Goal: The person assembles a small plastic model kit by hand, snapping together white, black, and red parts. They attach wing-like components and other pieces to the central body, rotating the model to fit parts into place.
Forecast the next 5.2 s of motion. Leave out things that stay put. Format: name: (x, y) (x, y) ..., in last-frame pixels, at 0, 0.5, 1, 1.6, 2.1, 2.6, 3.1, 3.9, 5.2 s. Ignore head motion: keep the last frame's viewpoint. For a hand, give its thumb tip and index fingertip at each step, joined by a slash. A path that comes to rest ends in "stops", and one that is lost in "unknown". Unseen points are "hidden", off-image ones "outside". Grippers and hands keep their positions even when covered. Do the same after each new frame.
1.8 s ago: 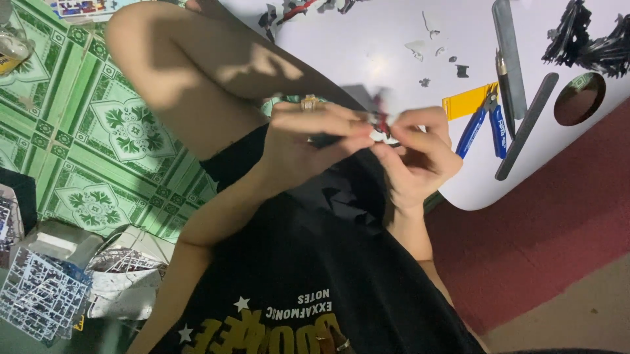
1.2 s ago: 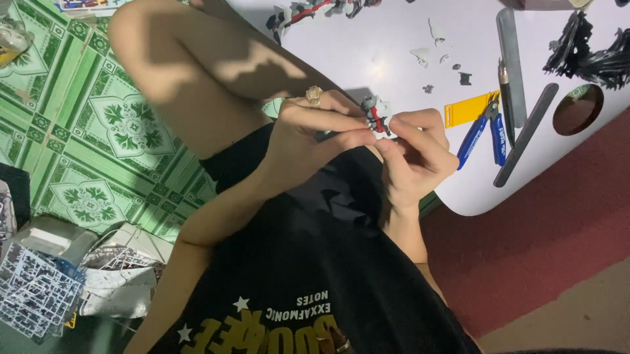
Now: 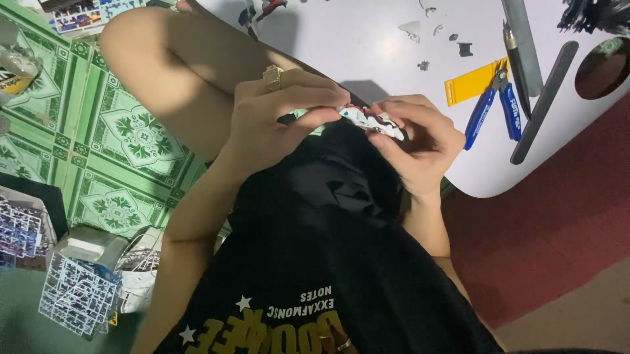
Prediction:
black and white winged robot model body: outside outside outside outside (334, 6) (356, 37) (369, 64) (379, 48) (381, 65)
white, red and black model leg: (372, 121) (376, 136) (372, 80) (312, 75) stops
white, red and black model leg: (264, 10) (264, 10) (264, 10) (257, 19) (294, 58) (315, 86) (315, 103) (334, 94) (334, 90)
left hand: (339, 110)/(344, 100) (345, 125)/(351, 116) (267, 28)/(253, 9) (277, 16)/outside (295, 47)/(321, 22) (310, 77)/(333, 54) (316, 89)/(346, 92) (333, 84)/(343, 73) (334, 90)/(339, 76)
right hand: (372, 132)/(386, 106) (358, 135)/(364, 116) (374, 68)/(378, 64) (371, 44)/(376, 37) (353, 55)/(339, 43) (371, 63)/(363, 67) (366, 70)/(368, 60) (369, 61)/(374, 59) (369, 80)/(377, 55)

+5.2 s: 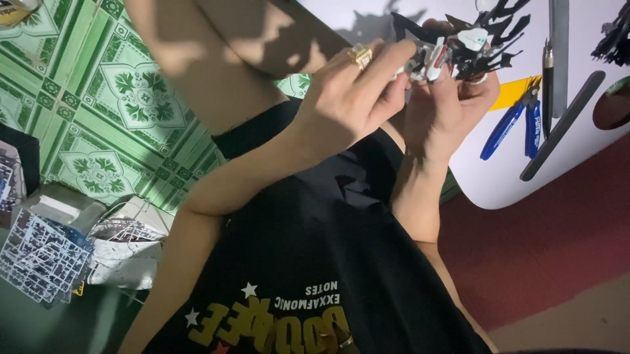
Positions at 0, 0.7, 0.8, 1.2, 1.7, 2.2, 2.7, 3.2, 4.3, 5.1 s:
black and white winged robot model body: (467, 47) (475, 50) (474, 50) (482, 42) (438, 3) outside outside outside outside outside
white, red and black model leg: (408, 41) (408, 41) (408, 41) (408, 41) (408, 41) (408, 41) (435, 51) (448, 124) (435, 88) (471, 110)
white, red and black model leg: (408, 67) (403, 83) (402, 83) (399, 79) (344, 22) (360, 46) (375, 67) (369, 111) (394, 100) (395, 8)
left hand: (402, 69)/(412, 54) (411, 84)/(416, 70) (412, 85)/(416, 70) (419, 84)/(426, 62) (368, 14)/(371, 10) (381, 31)/(392, 10) (396, 63)/(397, 48) (379, 104)/(370, 101) (444, 95)/(449, 80) outside
right hand: (437, 65)/(450, 41) (443, 70)/(444, 59) (444, 70)/(444, 59) (455, 71)/(450, 46) outside outside (408, 67)/(418, 58) (418, 119)/(420, 115) (438, 96)/(432, 84) (468, 7)/outside

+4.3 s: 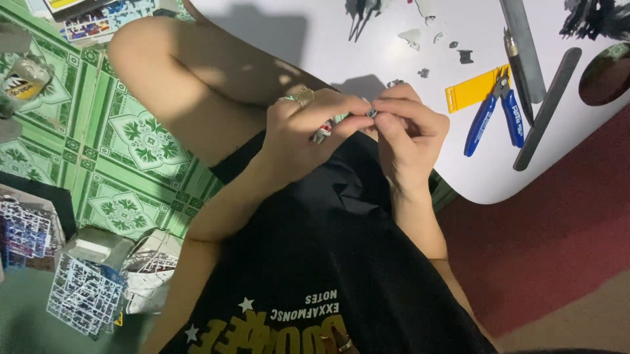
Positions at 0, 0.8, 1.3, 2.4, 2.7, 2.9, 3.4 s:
black and white winged robot model body: (366, 10) outside outside outside outside outside outside
white, red and black model leg: (382, 103) (435, 92) stops
white, red and black model leg: (327, 129) (319, 42) (325, 29) (329, 31) (328, 27) stops
left hand: (372, 118)/(374, 102) (354, 21)/(356, 9) (361, 9)/outside (367, 12)/(364, 1) (370, 7)/(366, 7) (372, 7)/(365, 10) (369, 8)/(365, 18)
right hand: (382, 112)/(376, 101) (393, 25)/(397, 8) (389, 11)/outside (396, 15)/outside (394, 15)/(392, 4) (393, 15)/(392, 6) (388, 17)/(387, 15)

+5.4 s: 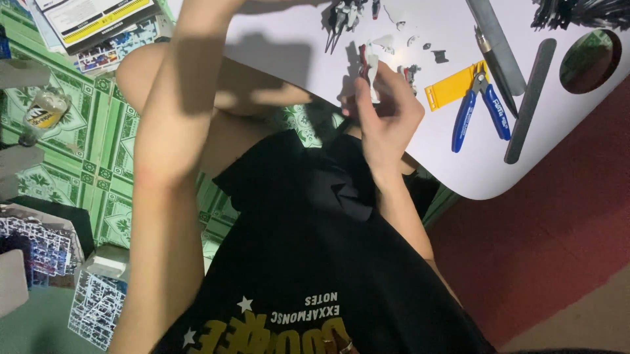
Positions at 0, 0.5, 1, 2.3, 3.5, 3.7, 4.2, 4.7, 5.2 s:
black and white winged robot model body: (346, 15) (339, 12) (313, 68) (313, 156) (328, 199) (322, 204) (325, 198) (325, 196) (320, 181)
white, red and black model leg: (368, 69) (359, 59) (371, 95) (360, 158) (360, 183) (362, 186) (367, 195) (367, 188) (358, 177)
right hand: (360, 80)/(369, 62) (353, 71)/(360, 56) (369, 112)/(377, 89) (356, 157)/(366, 155) (350, 188)/(359, 169) (356, 194)/(363, 177) (366, 193)/(369, 173) (361, 192)/(368, 170) (352, 177)/(354, 162)

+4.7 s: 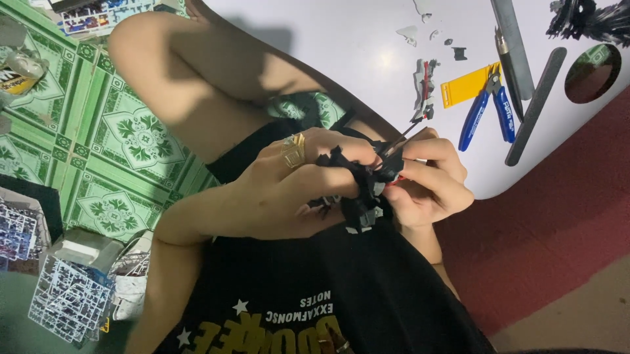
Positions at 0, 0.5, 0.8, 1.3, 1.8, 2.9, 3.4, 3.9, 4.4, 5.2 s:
black and white winged robot model body: (364, 185) (355, 169) (341, 121) (354, 80) (339, 63) (308, 26) (349, 92) (363, 104) (352, 93) (349, 73)
white, red and black model leg: (425, 88) (425, 88) (425, 88) (425, 88) (425, 88) (386, 102) (388, 120) (395, 128) (387, 126) (385, 110)
white, red and black model leg: (394, 180) (386, 168) (385, 143) (389, 105) (379, 94) (397, 36) (433, 105) (440, 117) (427, 125) (419, 103)
left hand: (366, 203)/(356, 183) (360, 182)/(349, 167) (359, 146)/(344, 93) (353, 106)/(348, 56) (341, 89)/(332, 41) (313, 51)/(294, 26) (348, 125)/(326, 73) (359, 131)/(337, 80) (351, 123)/(336, 70) (362, 105)/(331, 64)
right hand: (388, 184)/(396, 162) (380, 169)/(383, 153) (364, 150)/(382, 121) (383, 112)/(385, 94) (372, 110)/(375, 82) (389, 108)/(387, 82) (398, 127)/(388, 107) (403, 125)/(411, 109) (397, 139)/(403, 101) (392, 118)/(411, 71)

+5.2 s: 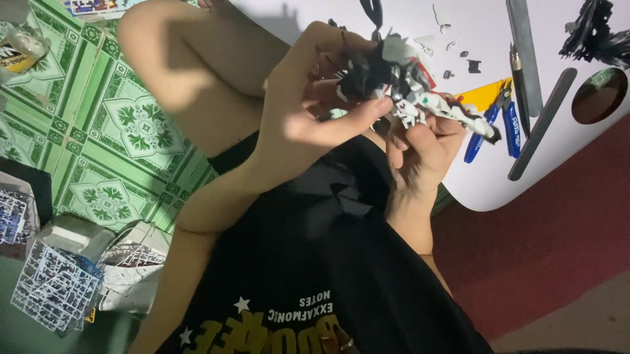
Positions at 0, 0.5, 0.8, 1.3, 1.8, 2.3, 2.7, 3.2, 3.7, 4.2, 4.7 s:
black and white winged robot model body: (382, 75) (379, 78) (385, 82) (392, 103) (414, 145) (413, 158) (420, 163) (416, 162) (415, 165) (406, 138) (402, 88)
white, red and black model leg: (408, 115) (413, 111) (425, 115) (429, 132) hidden hidden hidden (452, 198) (445, 193) (443, 168) (440, 135)
white, red and black model leg: (453, 110) (460, 102) (459, 98) (470, 124) (489, 153) (503, 170) (502, 174) (505, 176) (498, 180) (493, 161) (490, 124)
left hand: (391, 108)/(365, 64) (392, 109)/(363, 63) (396, 113)/(366, 66) (390, 136)/(369, 84) (404, 165)/(394, 119) (410, 191)/(395, 130) (414, 190)/(397, 137) (411, 190)/(386, 134) (413, 193)/(391, 138) (408, 170)/(387, 111) (410, 122)/(383, 70)
right hand: (412, 124)/(434, 78) (431, 118)/(439, 87) (429, 124)/(428, 93) (444, 131)/(431, 97) (442, 143)/(450, 103) (440, 165)/(449, 134) (448, 178)/(458, 149) (457, 173)/(469, 144) (453, 179)/(465, 154) (438, 173)/(471, 151) (432, 142)/(437, 112)

